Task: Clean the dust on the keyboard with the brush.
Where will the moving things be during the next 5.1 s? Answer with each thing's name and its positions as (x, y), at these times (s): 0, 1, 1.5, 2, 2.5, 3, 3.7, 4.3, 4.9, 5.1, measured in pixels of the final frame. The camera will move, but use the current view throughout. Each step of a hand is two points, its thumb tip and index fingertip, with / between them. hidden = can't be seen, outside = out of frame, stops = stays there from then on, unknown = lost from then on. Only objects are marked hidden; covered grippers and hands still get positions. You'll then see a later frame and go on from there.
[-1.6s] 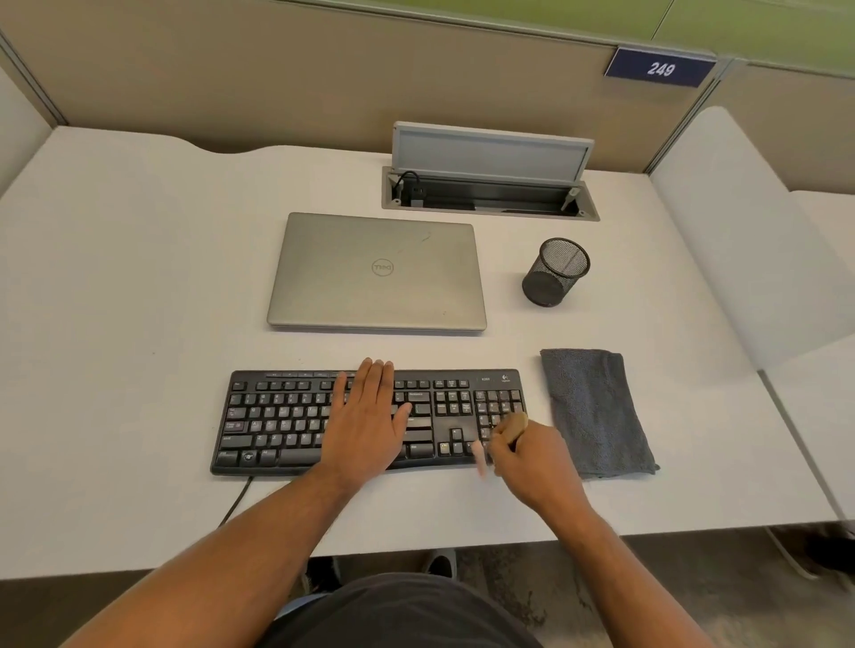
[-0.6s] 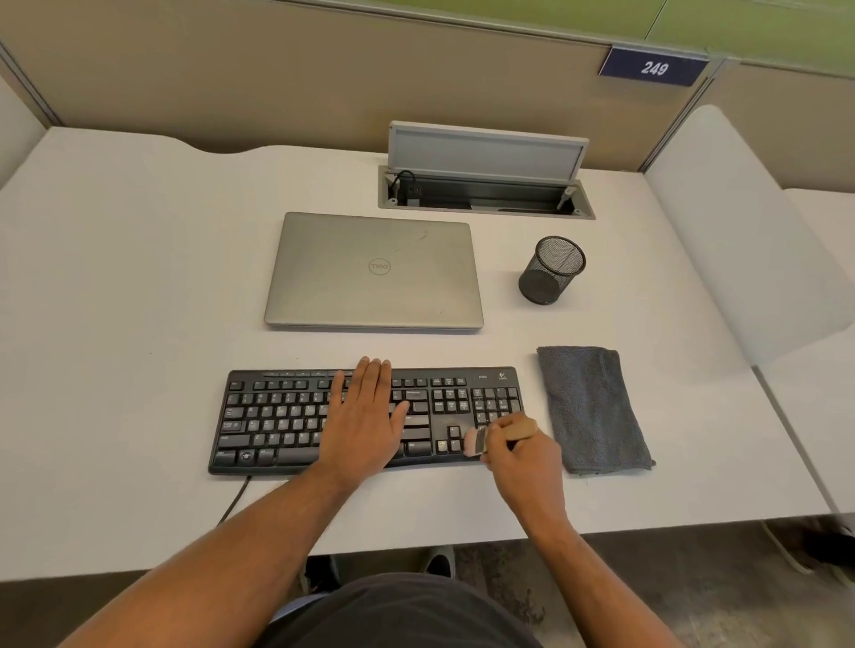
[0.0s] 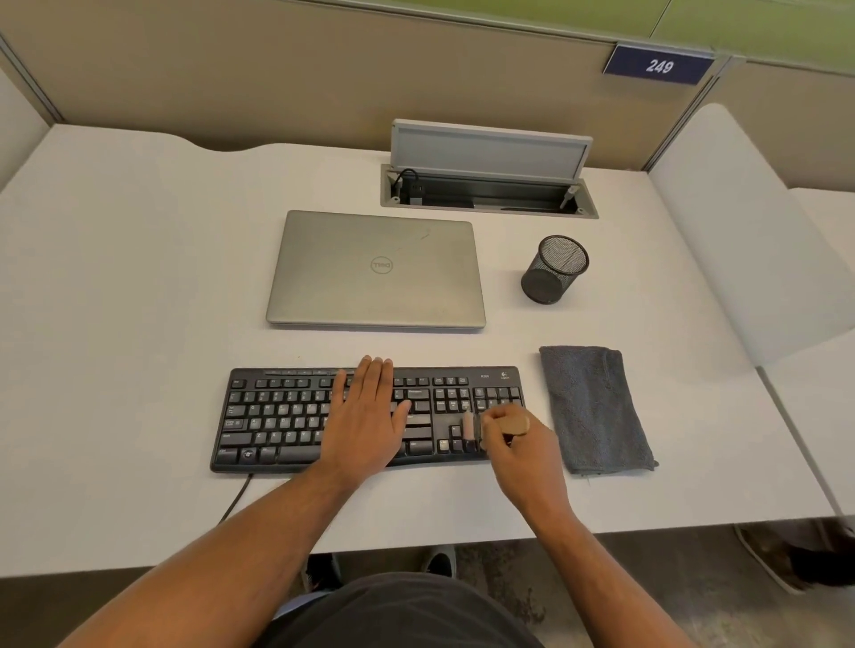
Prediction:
small wooden-handled brush: (494, 426) (457, 469) (485, 477) (526, 448) (491, 373) (494, 435) (506, 382) (503, 377) (523, 371) (516, 376)
left hand: (404, 401)/(384, 363) (404, 401)/(384, 364) (405, 400)/(385, 362) (405, 399)/(386, 361) (430, 401)/(417, 361) stops
right hand: (490, 419)/(480, 431) (445, 465)/(441, 459) (474, 474)/(474, 470) (518, 439)/(515, 448) (495, 363)/(482, 377) (489, 434)/(499, 451) (508, 374)/(509, 394) (506, 375)/(501, 393) (524, 368)/(516, 384) (519, 375)/(514, 394)

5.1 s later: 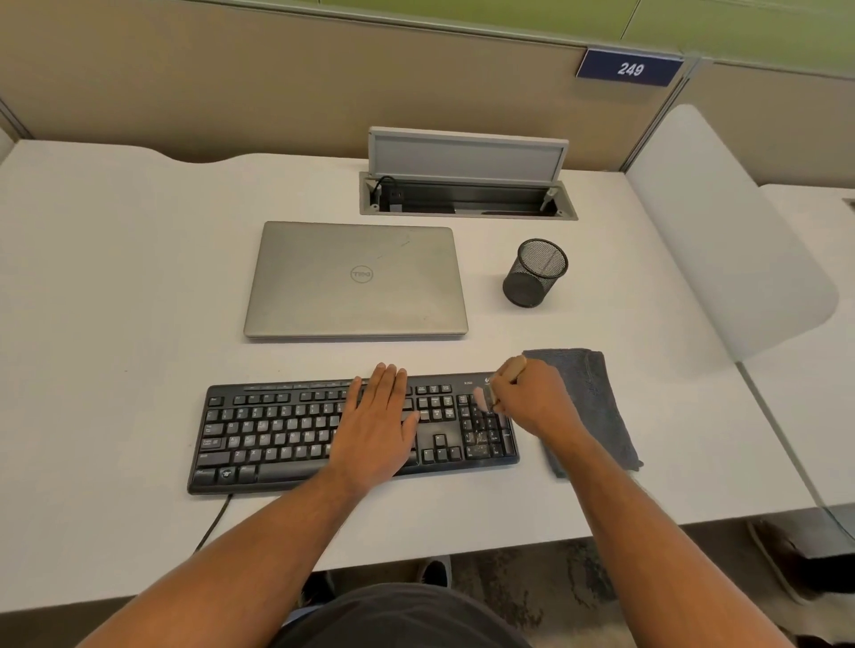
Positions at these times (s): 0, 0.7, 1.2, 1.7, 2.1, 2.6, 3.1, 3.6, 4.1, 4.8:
small wooden-handled brush: (498, 382) (513, 375) (514, 395) (521, 384) (492, 393) (497, 391) (483, 393) (499, 394) (493, 407) (487, 414)
right hand: (502, 381)/(497, 401) (514, 372)/(508, 387) (516, 388)/(519, 409) (517, 383)/(515, 390) (478, 391)/(479, 398) (490, 387)/(489, 399) (479, 390)/(476, 394) (495, 391)/(489, 397) (496, 395)/(496, 422) (493, 398)/(497, 425)

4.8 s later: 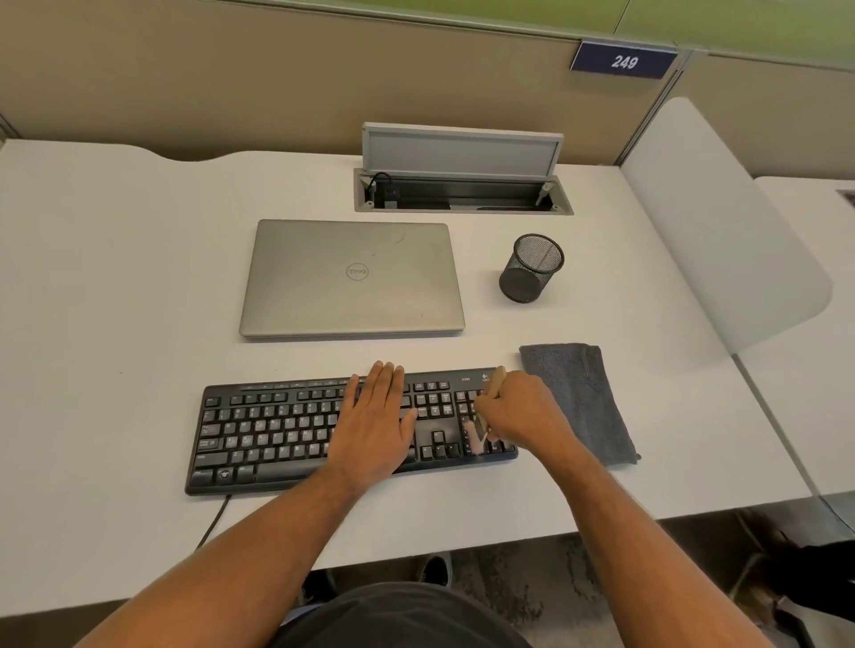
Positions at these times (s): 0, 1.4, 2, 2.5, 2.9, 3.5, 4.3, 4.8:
small wooden-handled brush: (485, 410) (510, 384) (492, 398) (503, 398) (511, 393) (528, 386) (472, 418) (477, 416)
right hand: (491, 393)/(495, 421) (513, 375)/(516, 398) (488, 386)/(491, 407) (497, 397)/(494, 405) (505, 389)/(510, 407) (535, 382)/(522, 408) (464, 417)/(455, 419) (476, 413)/(468, 418)

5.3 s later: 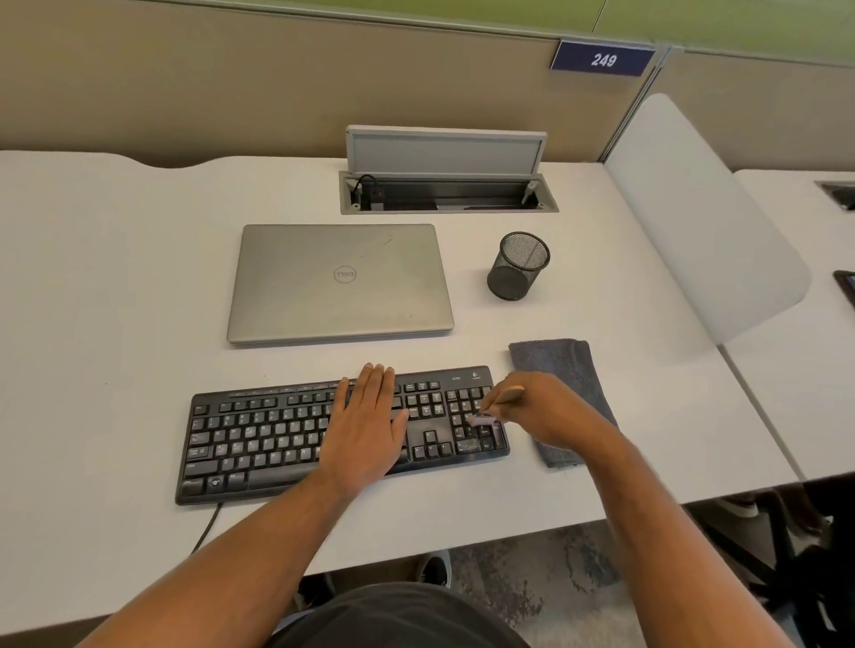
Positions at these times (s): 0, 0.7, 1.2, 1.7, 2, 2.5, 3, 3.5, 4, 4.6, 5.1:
small wooden-handled brush: (496, 408) (527, 417) (520, 413) (510, 411) (512, 425) (499, 412) (498, 420) (495, 422) (483, 416) (472, 420) (476, 427)
right hand: (495, 406)/(486, 412) (536, 400)/(527, 440) (526, 399)/(524, 427) (514, 404)/(516, 431) (518, 406)/(513, 446) (498, 403)/(495, 429) (501, 412)/(502, 438) (498, 412)/(498, 431) (483, 409)/(483, 434) (468, 415)/(465, 418) (471, 430)/(465, 430)

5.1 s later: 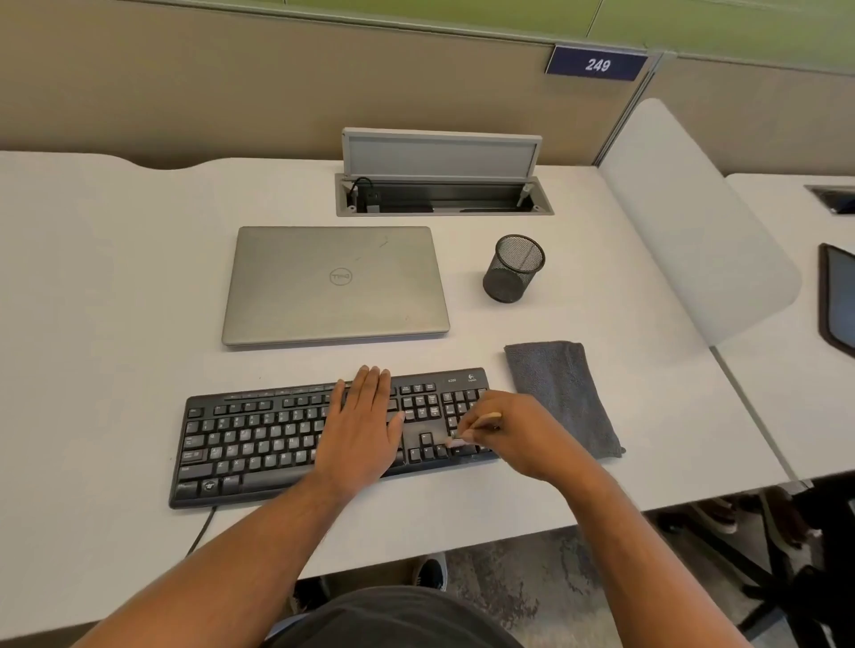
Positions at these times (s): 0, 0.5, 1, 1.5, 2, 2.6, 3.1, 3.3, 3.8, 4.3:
small wooden-handled brush: (472, 429) (486, 423) (495, 447) (469, 458) (476, 480) (480, 483) (543, 462) (527, 453) (497, 447) (500, 458)
right hand: (466, 432)/(460, 432) (485, 416)/(494, 441) (500, 438)/(501, 461) (465, 447)/(467, 466) (469, 475)/(463, 470) (476, 476)/(471, 473) (546, 448)/(534, 459) (526, 440)/(516, 453) (491, 436)/(489, 452) (495, 446)/(498, 467)

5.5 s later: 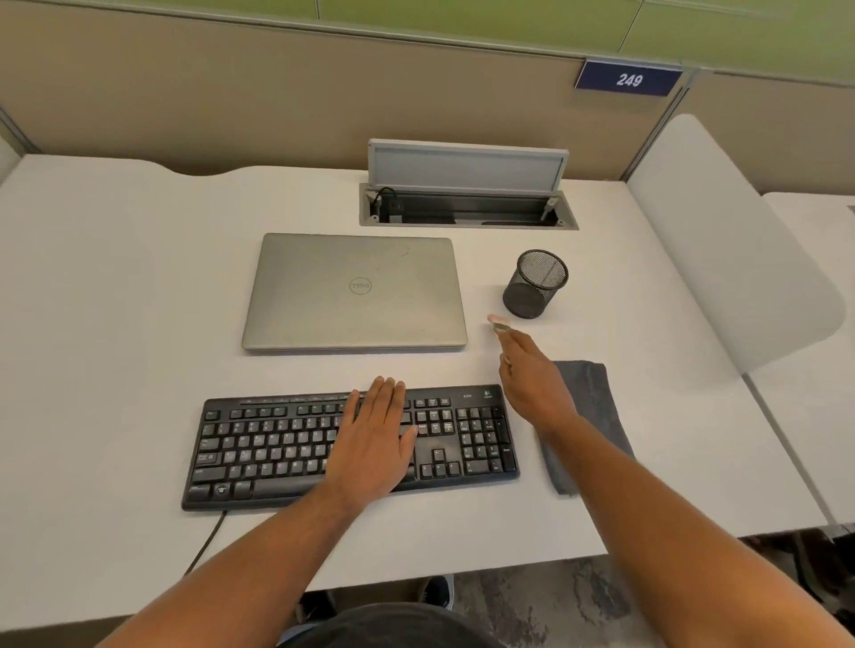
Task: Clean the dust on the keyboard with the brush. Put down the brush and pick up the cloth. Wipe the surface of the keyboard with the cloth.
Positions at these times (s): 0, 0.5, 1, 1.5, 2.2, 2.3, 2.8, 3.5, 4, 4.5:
dark grey cloth: (590, 413) (590, 413) (590, 413) (578, 416) (509, 415) (481, 429) (416, 434) (469, 421) (438, 437) (454, 444)
left hand: (412, 425)/(397, 386) (413, 426)/(397, 386) (413, 427)/(397, 386) (412, 426)/(396, 388) (408, 419)/(394, 381) (388, 415)/(374, 382) (373, 417)/(364, 387) stops
right hand: (508, 356)/(498, 324) (502, 360)/(502, 325) (507, 360)/(512, 324) (538, 416)/(591, 392) (508, 408)/(518, 381) (465, 419)/(479, 378) (407, 422)/(411, 388) (478, 418)/(482, 381) (446, 437)/(438, 392) (442, 443)/(437, 417)

